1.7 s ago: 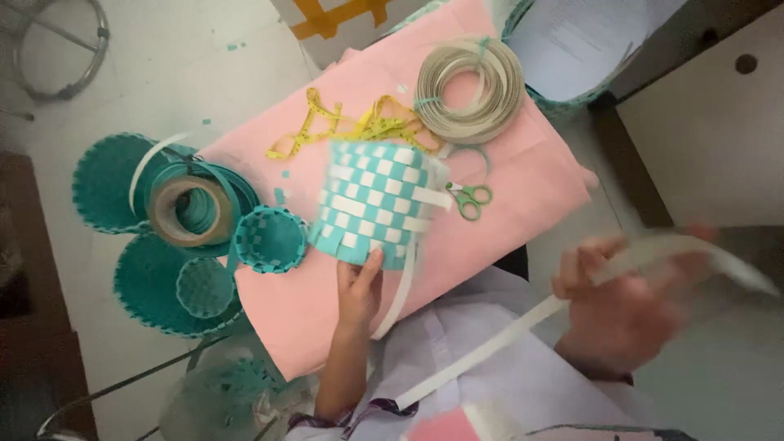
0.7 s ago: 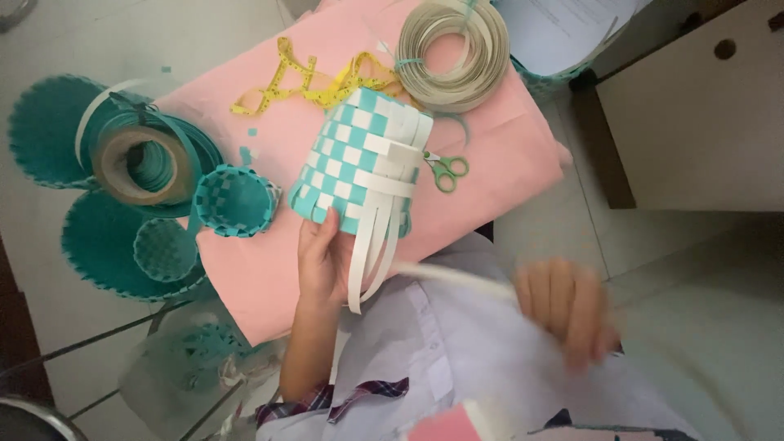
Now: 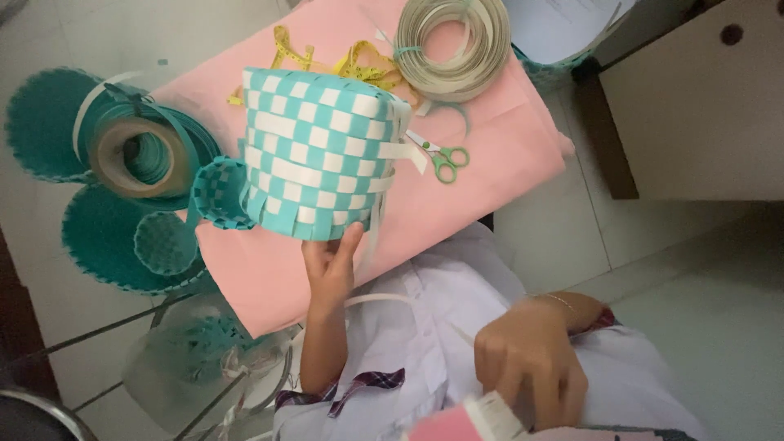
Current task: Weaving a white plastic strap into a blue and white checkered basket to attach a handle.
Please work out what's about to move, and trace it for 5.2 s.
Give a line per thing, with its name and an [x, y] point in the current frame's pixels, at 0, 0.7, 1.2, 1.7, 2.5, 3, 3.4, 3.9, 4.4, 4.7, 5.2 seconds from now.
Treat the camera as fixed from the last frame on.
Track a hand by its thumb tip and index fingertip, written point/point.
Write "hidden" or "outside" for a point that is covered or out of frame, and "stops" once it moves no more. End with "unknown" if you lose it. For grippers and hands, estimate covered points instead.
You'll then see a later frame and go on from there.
teal and white checkered woven basket: [318, 153] [355, 149] [355, 146] [351, 148] [373, 161] [398, 148] [389, 161] [378, 153] [375, 158] [364, 148] [369, 141]
white plastic strap: [459, 328] [733, 213] [420, 198] [432, 188] [477, 180] [476, 202] [580, 162] [498, 171] [456, 229] [569, 208] [580, 187]
left hand: [356, 224]/[340, 190] [373, 210]/[372, 192] [351, 195]/[343, 171] [349, 193]/[335, 164] [364, 230]/[361, 210] [372, 234]/[291, 202] [371, 234]/[385, 168] [366, 209]/[366, 130] [358, 205]/[347, 151] [340, 204]/[351, 158] [366, 218]/[358, 162]
right hand: [560, 430]/[550, 423] [720, 264]/[682, 250] [426, 214]/[411, 207] [439, 203]/[424, 204] [425, 249]/[465, 141] [404, 220]/[468, 152] [407, 216]/[401, 167] [494, 193]/[489, 156] [476, 235]/[452, 225] [462, 229]/[455, 231] [465, 223]/[497, 245]

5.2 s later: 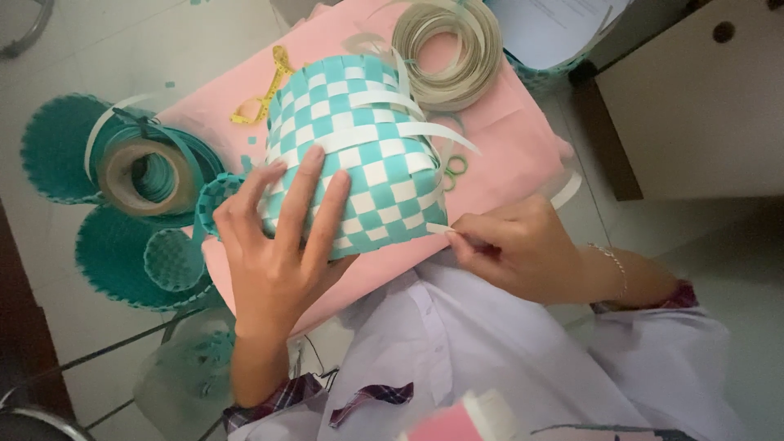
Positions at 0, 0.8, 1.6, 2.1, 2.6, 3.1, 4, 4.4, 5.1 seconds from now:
teal and white checkered woven basket: [355, 154] [381, 160] [365, 156] [373, 156] [380, 180] [385, 181] [365, 181] [376, 173] [386, 182]
white plastic strap: [567, 191] [558, 165] [564, 147] [567, 145] [489, 182] [447, 208] [561, 150] [552, 176] [548, 186]
left hand: [356, 229]/[345, 175] [361, 222]/[373, 178] [348, 219]/[354, 169] [361, 220]/[361, 167] [370, 224]/[356, 159] [366, 223]/[368, 157] [354, 232]/[346, 175] [359, 212]/[367, 164] [363, 230]/[388, 170]
right hand: [457, 231]/[489, 251] [460, 239]/[491, 247] [472, 225]/[491, 234] [469, 222]/[514, 229] [458, 215]/[477, 230] [450, 213]/[480, 224] [460, 220]/[464, 218] [452, 217]/[475, 224] [408, 220]/[409, 236]

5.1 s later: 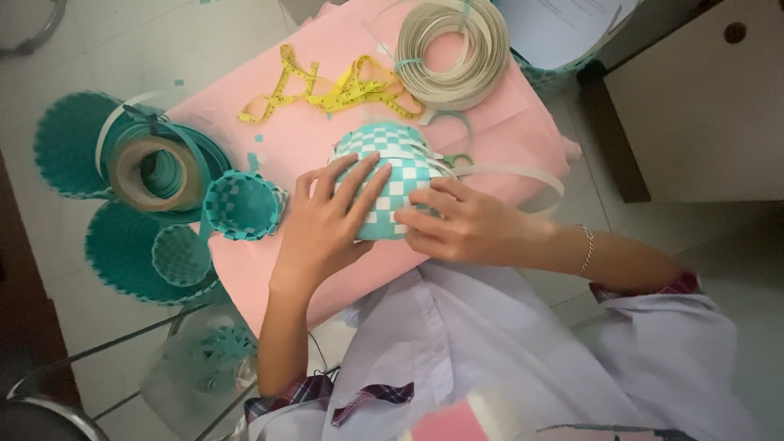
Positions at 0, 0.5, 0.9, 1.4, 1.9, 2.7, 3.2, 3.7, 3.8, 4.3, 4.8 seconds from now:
teal and white checkered woven basket: [390, 179] [393, 171] [384, 158] [373, 157] [388, 158] stops
white plastic strap: [551, 184] [553, 183] [558, 183] [535, 208] [543, 198] [564, 188] [554, 186] [551, 189] [549, 192] [526, 205] [547, 195]
left hand: [367, 226]/[392, 167] [366, 222]/[384, 145] [391, 200]/[375, 176] [382, 202]/[362, 185] [412, 201]/[399, 142] [416, 200]/[404, 138] [411, 183]/[388, 127] [405, 179]/[390, 125] [397, 177]/[384, 124] [407, 183]/[386, 123] [403, 186]/[377, 122]
right hand: [411, 217]/[412, 232] [416, 243]/[404, 161] [400, 210]/[411, 147] [388, 202]/[404, 155] [415, 205]/[433, 166] [446, 202]/[455, 171] [440, 199]/[434, 192] [433, 196]/[429, 191] [431, 197]/[428, 192] [433, 197]/[432, 192] [438, 186]/[407, 188]

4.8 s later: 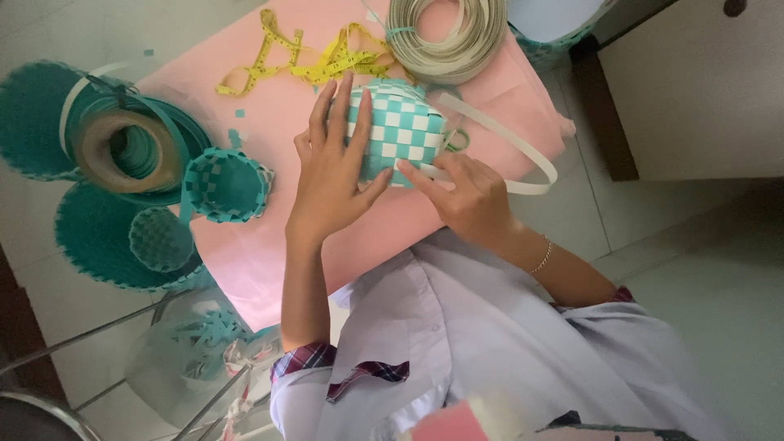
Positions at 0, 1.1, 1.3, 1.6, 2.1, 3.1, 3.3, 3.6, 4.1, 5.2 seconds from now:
teal and white checkered woven basket: [390, 132] [391, 130] [393, 131] [392, 130] [390, 130] [384, 127] [384, 126] [382, 126] [387, 130] [373, 134]
white plastic strap: [550, 173] [560, 160] [561, 159] [559, 161] [554, 166] [553, 148] [555, 144] [547, 147] [553, 133] [546, 130]
left hand: [399, 163]/[372, 93] [399, 159]/[379, 93] [400, 162]/[380, 96] [398, 160]/[378, 96] [393, 161]/[377, 97] [386, 167]/[370, 93] [388, 166]/[372, 91] [388, 163]/[369, 94] [391, 162]/[374, 97] [383, 185]/[367, 120]
right hand: [435, 164]/[403, 165] [440, 158]/[402, 162] [442, 158]/[401, 165] [434, 157]/[403, 163] [430, 166]/[404, 158] [419, 167]/[394, 156] [420, 166]/[392, 152] [419, 165]/[395, 153] [419, 174]/[397, 161] [417, 185]/[393, 173]

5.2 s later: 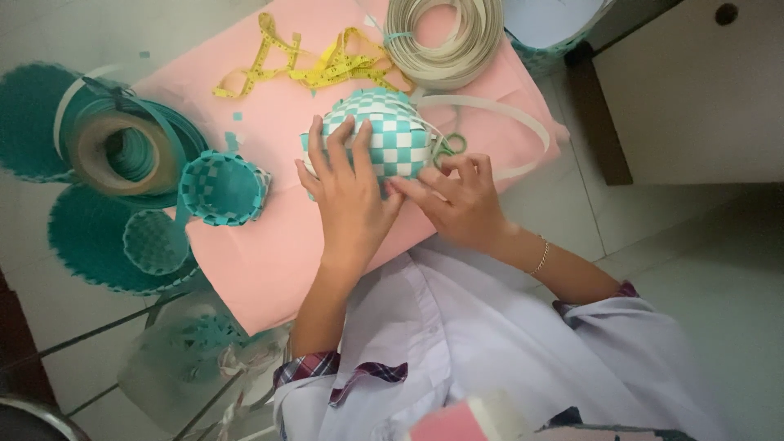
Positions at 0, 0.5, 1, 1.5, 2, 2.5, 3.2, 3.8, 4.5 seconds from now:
teal and white checkered woven basket: [371, 138] [369, 139] [368, 140] [372, 139] [382, 143] [383, 143] [388, 142] stops
left hand: [381, 189]/[365, 124] [384, 186]/[369, 128] [382, 184]/[368, 127] [380, 197]/[380, 127] [393, 198]/[390, 132] [391, 199]/[386, 131] [396, 199]/[395, 131] [385, 176]/[386, 128] [379, 180]/[381, 126]
right hand: [415, 189]/[392, 177] [412, 194]/[392, 184] [411, 190]/[390, 182] [417, 184]/[397, 171] [433, 171]/[441, 178] [439, 180]/[448, 178] [430, 180]/[440, 189] [441, 178]/[447, 183] [431, 185]/[440, 187]

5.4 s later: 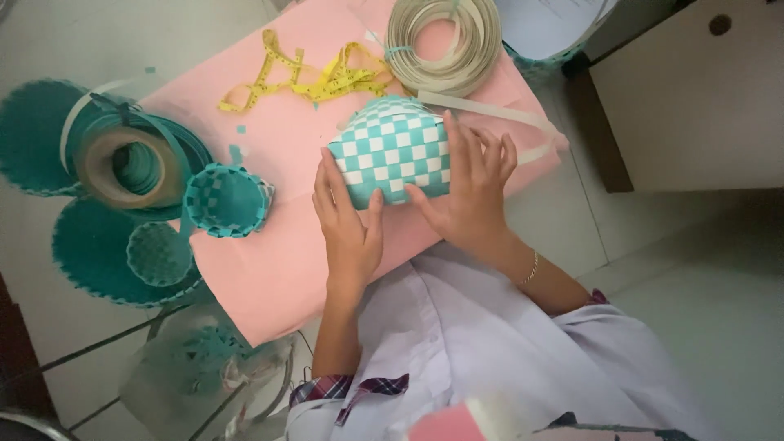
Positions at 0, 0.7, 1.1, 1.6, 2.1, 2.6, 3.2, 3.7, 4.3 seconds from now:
white plastic strap: [548, 129] [546, 127] [545, 130] [539, 138] [538, 139] [530, 138] [533, 142] [530, 153] [528, 161]
left hand: [376, 188]/[322, 148] [394, 184]/[326, 136] [392, 197]/[329, 143] [386, 190]/[337, 136] [386, 183]/[330, 136] [377, 176]/[330, 130] [389, 183]/[328, 127] [384, 193]/[329, 139] [379, 195]/[331, 141]
right hand: [401, 183]/[446, 114] [400, 183]/[449, 116] [403, 190]/[446, 124] [436, 180]/[458, 130] [451, 184]/[469, 170] [447, 188]/[464, 203] [445, 188]/[455, 193] [440, 196]/[450, 203] [435, 203]/[443, 212]

